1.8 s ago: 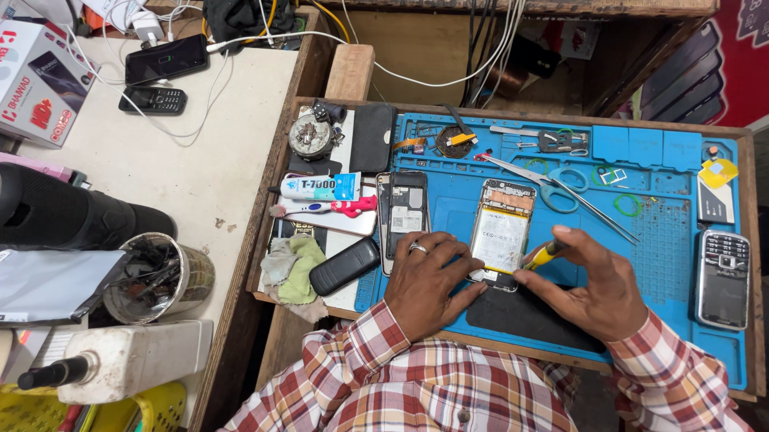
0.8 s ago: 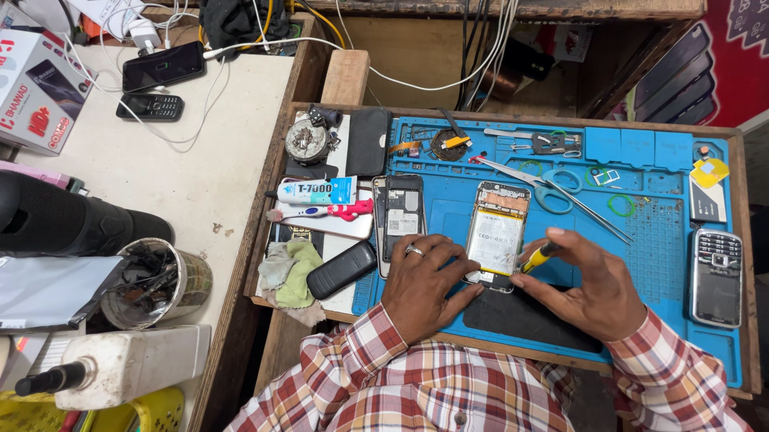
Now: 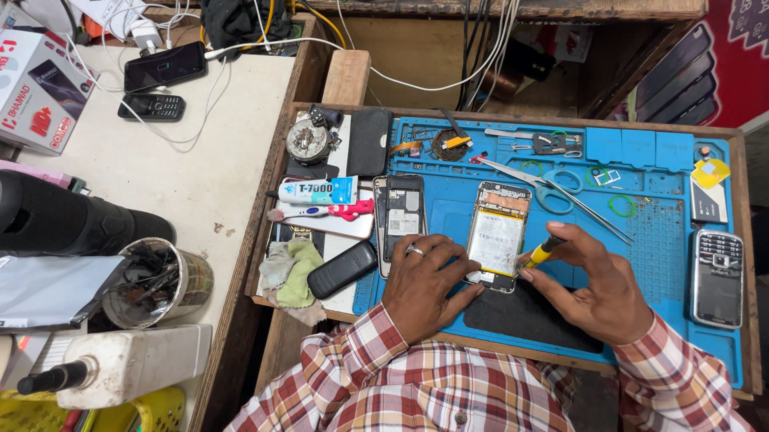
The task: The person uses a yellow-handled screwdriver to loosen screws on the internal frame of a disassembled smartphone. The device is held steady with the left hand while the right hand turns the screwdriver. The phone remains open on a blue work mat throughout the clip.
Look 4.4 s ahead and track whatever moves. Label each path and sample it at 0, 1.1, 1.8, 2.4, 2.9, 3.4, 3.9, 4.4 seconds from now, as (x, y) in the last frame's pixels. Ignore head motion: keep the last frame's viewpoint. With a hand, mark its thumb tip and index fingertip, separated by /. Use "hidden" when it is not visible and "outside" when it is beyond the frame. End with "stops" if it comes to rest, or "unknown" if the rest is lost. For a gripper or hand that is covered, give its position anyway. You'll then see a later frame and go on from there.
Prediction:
right hand: (529, 278)/(553, 220) (527, 284)/(548, 227) (526, 283)/(555, 227) (525, 279)/(557, 225) (526, 279)/(562, 221) (528, 284)/(558, 229) (531, 285)/(561, 223) (526, 291)/(559, 234)

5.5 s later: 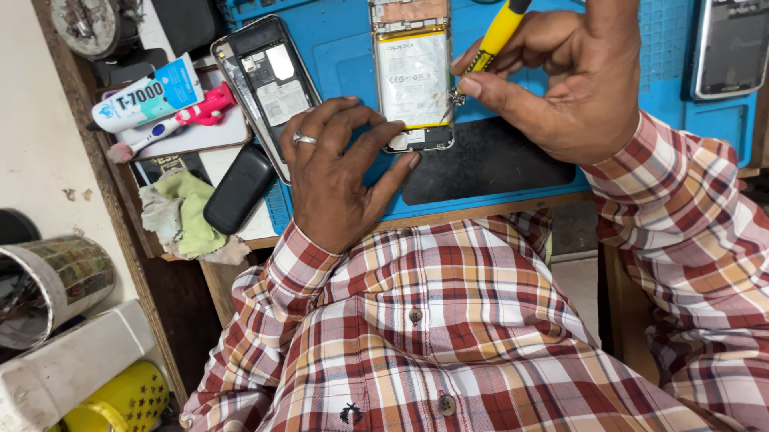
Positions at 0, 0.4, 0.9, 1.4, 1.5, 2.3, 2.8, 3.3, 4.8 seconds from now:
yellow-handled screwdriver: (499, 32) (452, 66) (440, 77) (464, 70) (468, 76) (466, 76) (458, 109) (465, 91) (459, 107)
left hand: (415, 161)/(396, 132) (414, 159)/(402, 147) (410, 158)/(400, 148) (409, 160)/(392, 143) (409, 161)/(391, 140) (410, 159)/(392, 137) (409, 159)/(392, 139) (412, 152)/(396, 133) (412, 152)/(398, 119)
right hand: (481, 80)/outside (442, 107)/outside (431, 113)/(466, 9) (453, 99)/(479, 2) (458, 102)/(479, 7) (453, 104)/(477, 13) (451, 140)/(461, 76) (455, 121)/(464, 40) (451, 141)/(453, 66)

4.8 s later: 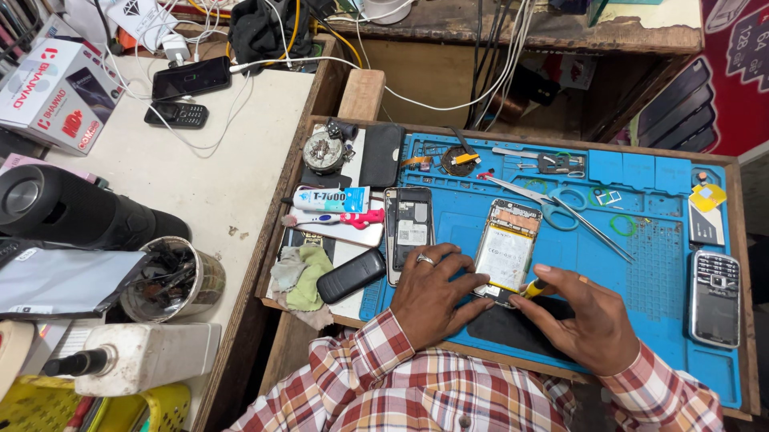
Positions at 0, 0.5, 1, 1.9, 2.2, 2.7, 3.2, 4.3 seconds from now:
right hand: (518, 308)/(540, 263) (522, 307)/(544, 264) (519, 303)/(546, 260) (519, 304)/(542, 263) (524, 307)/(540, 263) (522, 310)/(536, 263) (521, 305)/(546, 263) (528, 310)/(555, 261)

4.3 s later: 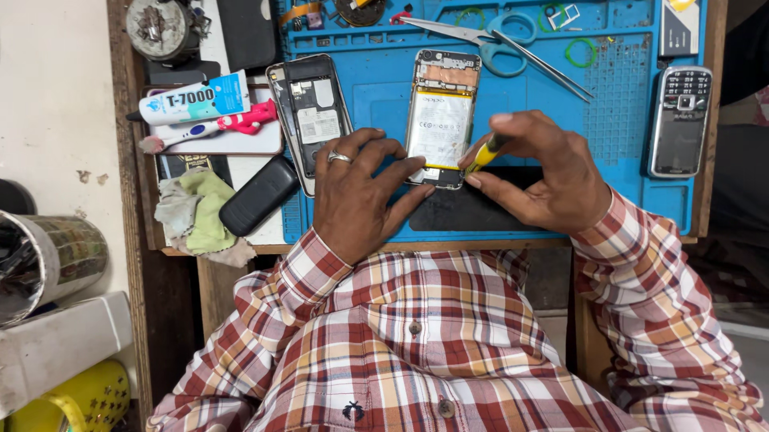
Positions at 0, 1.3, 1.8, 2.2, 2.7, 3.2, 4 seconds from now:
yellow-handled screwdriver: (485, 154) (497, 130) (490, 141) (486, 149) (484, 146) (499, 130) (508, 117)
left hand: (426, 190)/(417, 164) (427, 188)/(419, 163) (428, 190)/(419, 164) (430, 186)/(423, 158) (429, 186)/(422, 160) (431, 188)/(421, 159) (437, 204)/(428, 177)
right hand: (475, 179)/(501, 113) (479, 160)/(521, 72) (473, 169)/(508, 91) (466, 175)/(503, 114) (471, 172)/(500, 105) (482, 158)/(526, 76) (482, 155)/(549, 59)

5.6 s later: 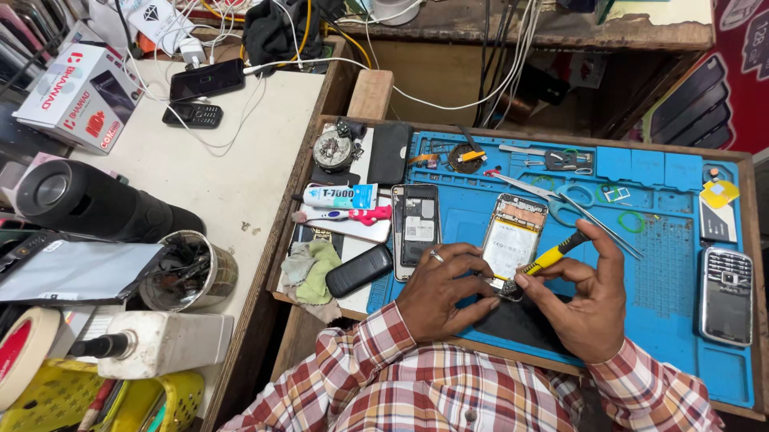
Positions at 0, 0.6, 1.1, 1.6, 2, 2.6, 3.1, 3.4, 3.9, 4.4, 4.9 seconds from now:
yellow-handled screwdriver: (548, 258) (534, 268) (566, 252) (541, 263) (541, 262) (526, 262) stops
left hand: (493, 308)/(486, 296) (496, 311)/(487, 295) (487, 297)/(480, 273) stops
right hand: (525, 283)/(577, 224) (513, 290)/(563, 232) (545, 262)/(600, 222) (524, 276)/(571, 233) (523, 275)/(567, 233) (509, 276)/(543, 237) (506, 278)/(541, 239) (511, 285)/(529, 248) (508, 278)/(542, 234) (510, 280)/(546, 242) (510, 283)/(542, 242)

